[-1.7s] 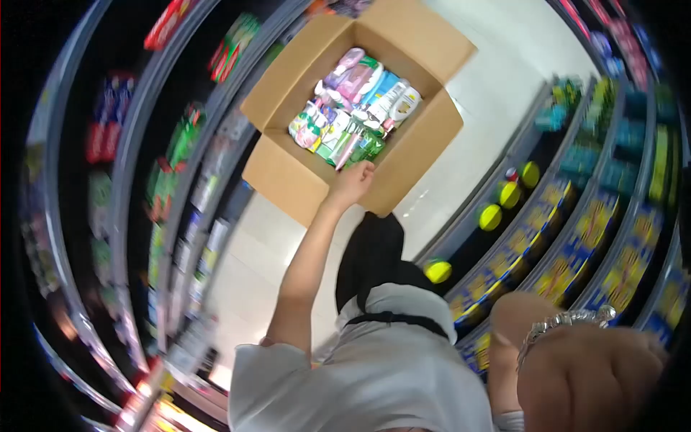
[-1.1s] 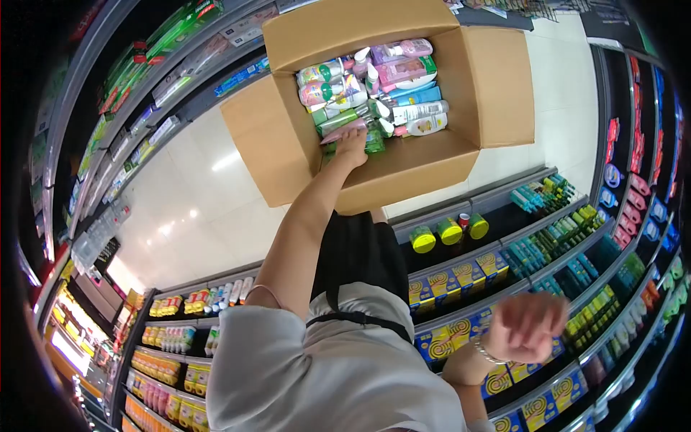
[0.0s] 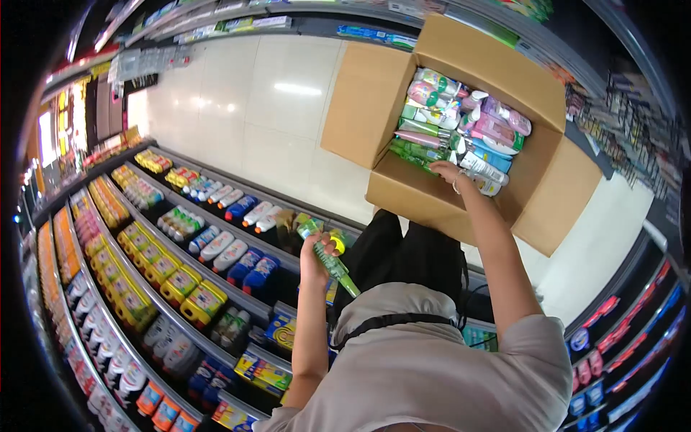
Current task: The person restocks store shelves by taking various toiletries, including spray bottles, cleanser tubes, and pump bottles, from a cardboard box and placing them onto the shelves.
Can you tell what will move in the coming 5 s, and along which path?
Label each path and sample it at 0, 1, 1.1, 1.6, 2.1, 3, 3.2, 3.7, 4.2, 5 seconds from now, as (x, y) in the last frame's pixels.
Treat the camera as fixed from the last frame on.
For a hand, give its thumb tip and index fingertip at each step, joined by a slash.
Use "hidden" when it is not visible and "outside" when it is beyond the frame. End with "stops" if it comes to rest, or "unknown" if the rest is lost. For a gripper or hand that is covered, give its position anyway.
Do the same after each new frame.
green spray bottle: (327, 257) (356, 227) (397, 245) (514, 345) (557, 360) (605, 361) (601, 372) (585, 404) (582, 392) (576, 397)
green spray bottle: (416, 159) (471, 199) (486, 234) (535, 328) (569, 351) (606, 356) (600, 369) (580, 402) (558, 409) (543, 412)
left hand: (316, 234)/(319, 234) (368, 193)/(368, 190) (417, 209)/(413, 202) (548, 323)/(549, 317) (581, 349)/(577, 348) (613, 355)/(609, 356) (608, 368)/(604, 368) (584, 402)/(582, 400) (576, 392)/(574, 390) (574, 395)/(567, 392)
right hand: (430, 170)/(428, 169) (475, 232)/(485, 224) (483, 272)/(498, 263) (511, 346)/(525, 337) outside outside (583, 426)/(584, 425) (579, 405)/(581, 400) (562, 407)/(557, 409) (545, 411)/(537, 415)

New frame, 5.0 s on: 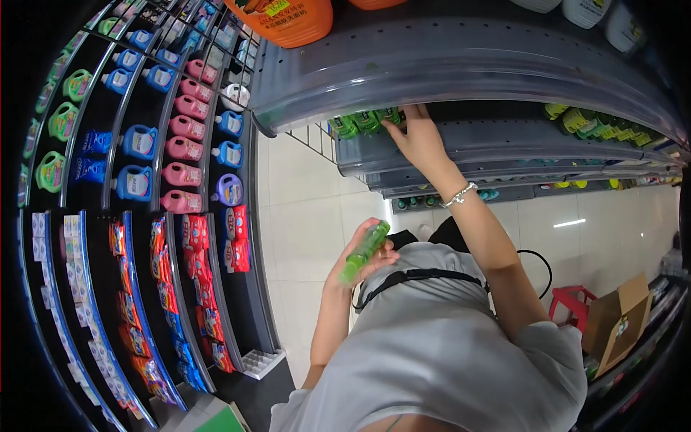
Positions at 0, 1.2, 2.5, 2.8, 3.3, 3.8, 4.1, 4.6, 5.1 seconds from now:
green spray bottle: (364, 252) (320, 139) hidden hidden hidden hidden hidden hidden hidden
green spray bottle: hidden hidden hidden hidden hidden hidden hidden (646, 307) (622, 300)
left hand: (372, 247)/(378, 219) (349, 145)/(333, 146) (405, 220)/(394, 223) (486, 277)/(483, 271) (570, 354)/(572, 348) (615, 306)/(616, 299) (643, 248)/(643, 243) (658, 246)/(659, 241) (663, 266)/(665, 263)
right hand: (386, 124)/(398, 97) (387, 125)/(398, 98) (469, 226)/(475, 212) (515, 336)/(520, 333) (565, 360)/(566, 357) (607, 320)/(606, 318) (642, 293)/(641, 292) (640, 311)/(639, 311) (613, 303)/(611, 307)

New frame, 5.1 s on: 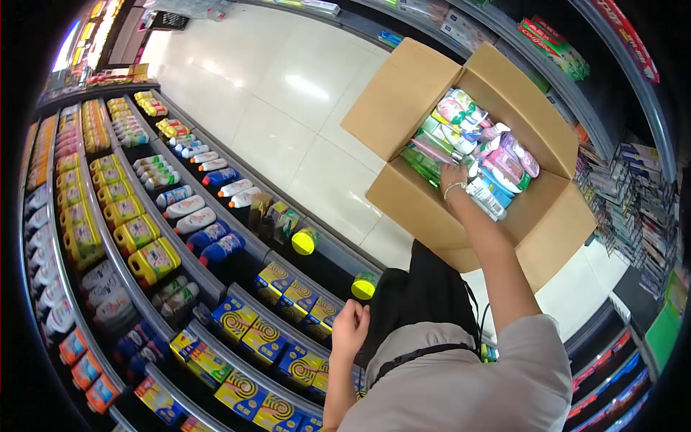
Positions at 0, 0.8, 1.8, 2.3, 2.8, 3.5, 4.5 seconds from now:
green spray bottle: (424, 165) (358, 227) (257, 395) outside outside outside outside
green spray bottle: hidden (431, 155) (430, 175) (506, 327) (514, 400) outside outside
left hand: (367, 308)/(359, 315) (377, 226)/(366, 232) outside unknown
right hand: (444, 179)/(447, 167) (434, 181)/(426, 182) (446, 195)/(448, 182) (489, 350)/(497, 332) (494, 413)/(509, 397) outside/(530, 431) outside

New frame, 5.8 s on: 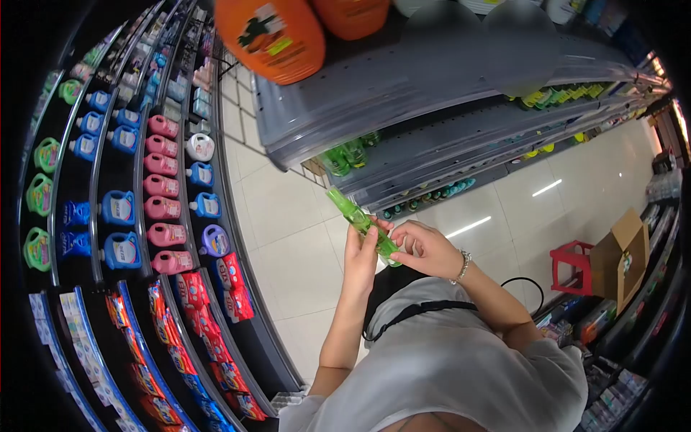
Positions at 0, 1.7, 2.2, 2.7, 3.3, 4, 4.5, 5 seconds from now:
left hand: (372, 227)/(375, 218) (598, 367)/(600, 358) unknown
right hand: (395, 255)/(399, 243) (416, 243)/(407, 247) (491, 229)/(489, 228) (541, 215)/(538, 214) (598, 193)/(596, 193) (627, 213)/(625, 214) (631, 235)/(629, 236) (620, 250)/(617, 254)

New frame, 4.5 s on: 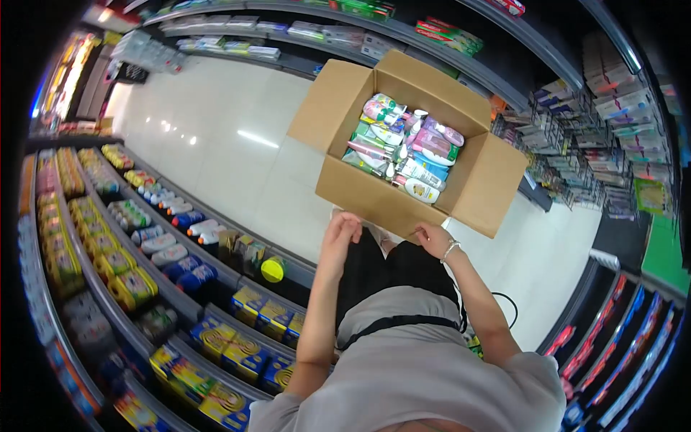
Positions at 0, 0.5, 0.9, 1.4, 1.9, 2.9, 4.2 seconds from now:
white cleanser tube: (422, 175) (422, 175) (421, 180) (414, 171) (345, 176) (327, 161) (510, 387)
blue cleanser tube: (430, 165) (430, 165) (430, 165) (430, 165) (430, 165) (451, 169) outside
left hand: (354, 221)/(358, 222) (318, 182)/(322, 183) (339, 177)/(343, 179) (372, 173)/(375, 170) (347, 152)/(356, 159) (324, 139)/(344, 139) (517, 389)/(509, 391)
right hand: (418, 234)/(418, 230) (416, 193)/(419, 187) (422, 184)/(428, 171) (413, 175)/(419, 171) (403, 152)/(396, 163) (448, 167)/(441, 163) outside

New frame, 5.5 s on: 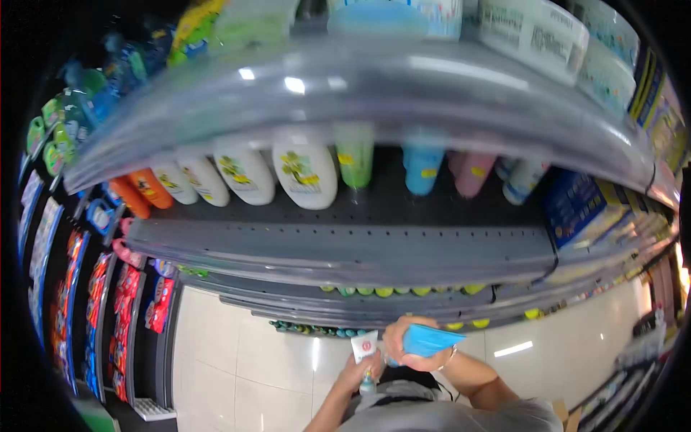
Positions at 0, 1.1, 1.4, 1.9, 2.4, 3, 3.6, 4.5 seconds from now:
white cleanser tube: (366, 360) (328, 346) (329, 345) (331, 347) (345, 344) (556, 248) (542, 188) (560, 187)
blue cleanser tube: (425, 341) (445, 189) (439, 179) (442, 170) (437, 178) stops
left hand: (375, 356)/(377, 362) (341, 347)/(343, 350) (342, 346)/(343, 350) (342, 350)/(346, 351) (355, 345)/(366, 329) (343, 385)/(355, 376) (350, 389)/(362, 387) (357, 408)/(378, 416)
right hand: (400, 355)/(403, 342) (421, 223)/(458, 196) (408, 216)/(446, 199) (419, 216)/(457, 199) (332, 367)/(351, 346) (517, 245)/(551, 228) (521, 202)/(551, 186) (554, 301)/(561, 300)

